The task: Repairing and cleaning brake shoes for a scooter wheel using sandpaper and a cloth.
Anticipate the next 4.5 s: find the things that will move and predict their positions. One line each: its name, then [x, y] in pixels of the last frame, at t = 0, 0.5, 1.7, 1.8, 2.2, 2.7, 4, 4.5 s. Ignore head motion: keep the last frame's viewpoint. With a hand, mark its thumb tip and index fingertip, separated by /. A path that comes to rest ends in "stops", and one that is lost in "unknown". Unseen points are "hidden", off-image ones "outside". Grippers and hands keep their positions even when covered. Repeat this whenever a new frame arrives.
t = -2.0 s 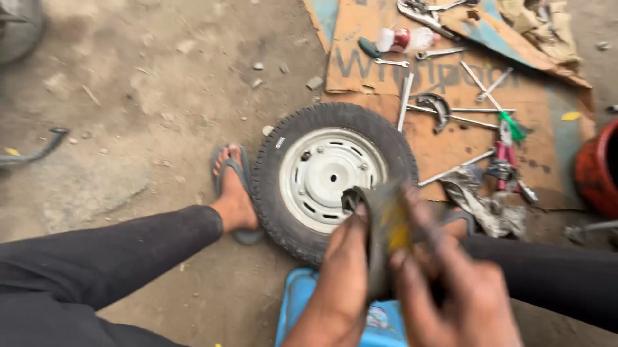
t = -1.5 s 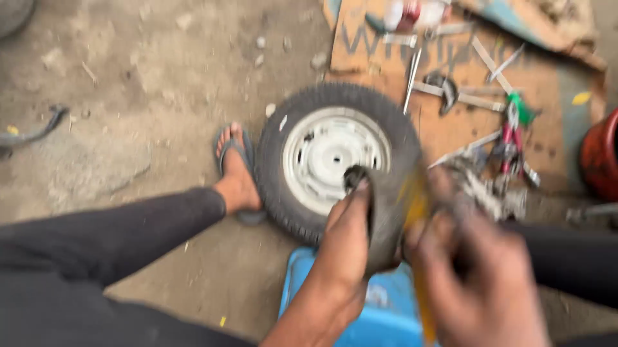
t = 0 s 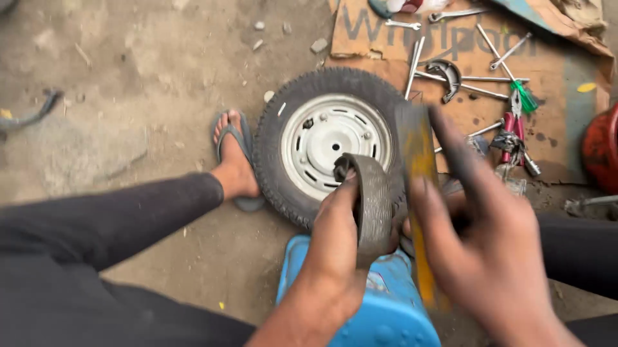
curved brake shoe: [372, 205] [391, 212] [423, 242] [432, 225] [417, 218] [453, 241] [368, 204] [380, 207]
yellow hacksaw blade: [421, 202] [424, 211] [448, 239] [480, 194] [482, 234] [472, 187] [390, 232] [423, 204]
left hand: [353, 179]/[389, 186] [363, 193]/[374, 187] [413, 220]/[427, 215] [415, 214]/[425, 218] [405, 206]/[420, 215] [438, 229]/[448, 234] [352, 183]/[386, 202] [356, 181]/[390, 182]
right hand: [415, 209]/[430, 145] [422, 200]/[439, 134] [443, 195]/[447, 137] [462, 181]/[462, 128] [470, 197]/[476, 139] [458, 172]/[465, 130] [399, 253]/[420, 191] [417, 215]/[428, 175]

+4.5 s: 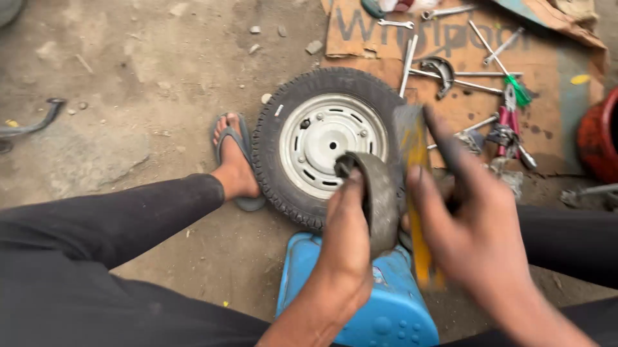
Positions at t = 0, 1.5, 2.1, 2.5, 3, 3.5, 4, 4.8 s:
curved brake shoe: [379, 200] [368, 165] [361, 187] [336, 171] [344, 186] [427, 220] [422, 209] [407, 223]
yellow hacksaw blade: [419, 196] [347, 185] stops
dirty grey cloth: [497, 178] hidden [545, 113] [365, 195] [376, 185] [356, 196] [447, 194] [421, 181]
left hand: [355, 174]/[387, 175] [347, 149]/[366, 152] [341, 160]/[373, 176] [339, 179]/[375, 177] [361, 186]/[391, 183] [400, 217]/[407, 203] [412, 231]/[407, 214] [398, 227]/[394, 228]

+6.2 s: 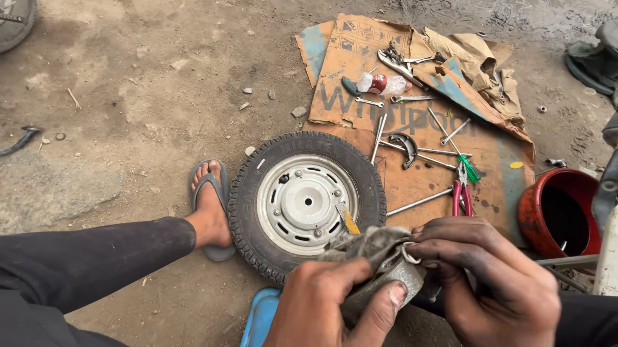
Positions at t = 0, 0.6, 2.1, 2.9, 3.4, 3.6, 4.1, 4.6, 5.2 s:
curved brake shoe: [391, 283] [378, 271] [400, 285] [386, 275] [374, 256] [348, 252] [331, 248] [309, 244] [289, 246]
dirty grey cloth: [372, 248] [396, 237] [426, 221] [426, 232] [409, 247] [412, 248] [361, 247] [389, 250] [335, 260]
left hand: [393, 292]/[376, 280] [391, 285]/[383, 261] [400, 313]/[397, 284] [392, 293]/[370, 272] [356, 268]/[363, 257] [340, 235]/[371, 241] [308, 222]/[354, 224] [276, 209]/[304, 220] [255, 219]/[282, 227]
right hand: [430, 250]/[417, 239] [448, 254]/[434, 240] [455, 248]/[445, 232] [444, 273]/[428, 250] [445, 233]/[441, 218] [447, 240]/[441, 227] [366, 310]/[345, 289] [361, 286]/[350, 267] [350, 285]/[338, 265]

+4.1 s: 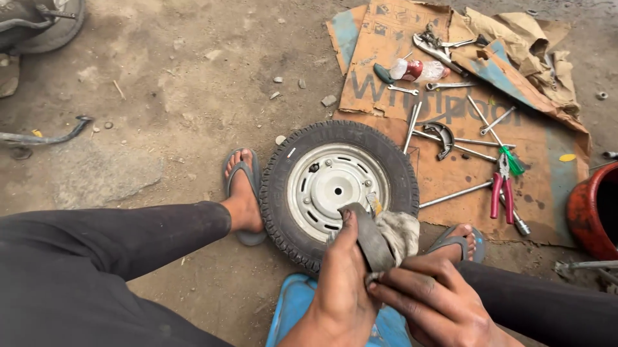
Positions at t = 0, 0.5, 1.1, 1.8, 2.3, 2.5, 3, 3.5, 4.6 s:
curved brake shoe: [370, 238] [347, 233] [327, 234] [328, 223] [391, 184] [448, 190] [512, 152] [512, 152] hidden
curved brake shoe: [443, 138] [443, 138] [443, 138] [443, 138] [443, 138] [443, 138] [443, 138] [443, 134] [392, 221]
dirty grey cloth: [398, 238] [427, 240] [367, 250] [369, 247] outside [605, 155] [581, 220] [537, 231] [474, 202]
left hand: [342, 211]/[390, 215] [310, 198]/[338, 210] [289, 207]/[316, 216] [278, 189]/[303, 201] [385, 192]/[377, 190] [441, 209]/[420, 200] [466, 144]/[446, 133] [448, 125]/[440, 128] [414, 184]/[407, 187]
right hand: [402, 301]/[381, 280] [397, 277]/[388, 257] [386, 276]/[375, 255] [419, 248]/[401, 224] outside outside outside outside [451, 208]/[432, 183]

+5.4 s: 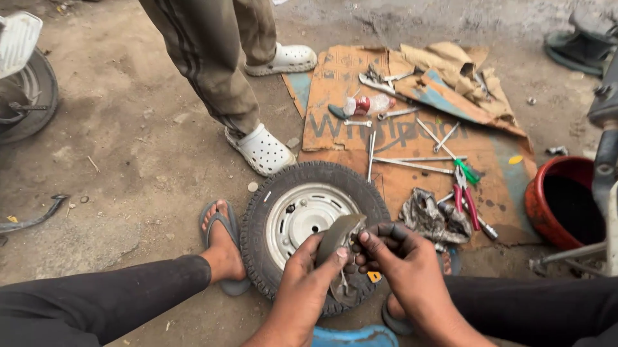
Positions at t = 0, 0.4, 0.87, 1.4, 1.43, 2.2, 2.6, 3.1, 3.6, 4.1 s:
curved brake shoe: [337, 249] [333, 239] [425, 295] [321, 234] [320, 232] [316, 238] [327, 258] [324, 260] [320, 269] [332, 273]
yellow hacksaw blade: [374, 276] [374, 276] [374, 276] [374, 276] [374, 276] [348, 225] [231, 301] [219, 288] [225, 300] [190, 298]
left hand: [342, 253]/[346, 237] [341, 247]/[343, 228] [407, 317]/[407, 274] [308, 222]/[327, 222] [306, 222]/[325, 221] [306, 224]/[317, 219] [304, 232]/[330, 235] [308, 245]/[335, 251] [305, 241]/[335, 252] [313, 245]/[336, 258]
right hand: [368, 239]/[364, 236] [356, 242]/[355, 234] [349, 253]/[352, 242] [440, 188]/[440, 186] [441, 190]/[439, 189] [364, 210]/[369, 207] [369, 268]/[365, 224] [358, 264]/[362, 217] [366, 250]/[374, 201] [345, 260]/[344, 210]

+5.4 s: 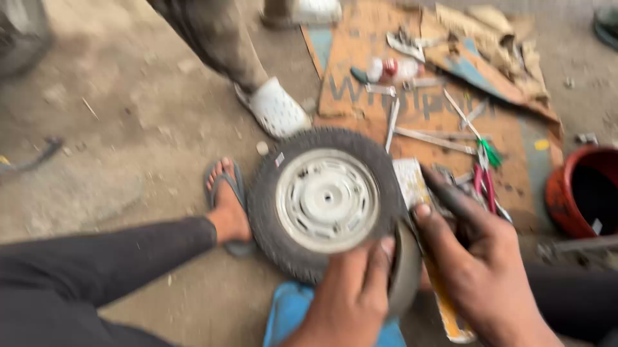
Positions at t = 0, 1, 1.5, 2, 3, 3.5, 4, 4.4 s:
curved brake shoe: [406, 267] [391, 273] [359, 246] [337, 227] hidden hidden hidden [306, 254]
yellow hacksaw blade: [431, 249] [433, 239] hidden hidden outside outside outside outside
left hand: [379, 226]/[386, 240] [365, 243]/[372, 238] unknown
right hand: [413, 230]/[416, 191] [398, 253]/[408, 206] unknown

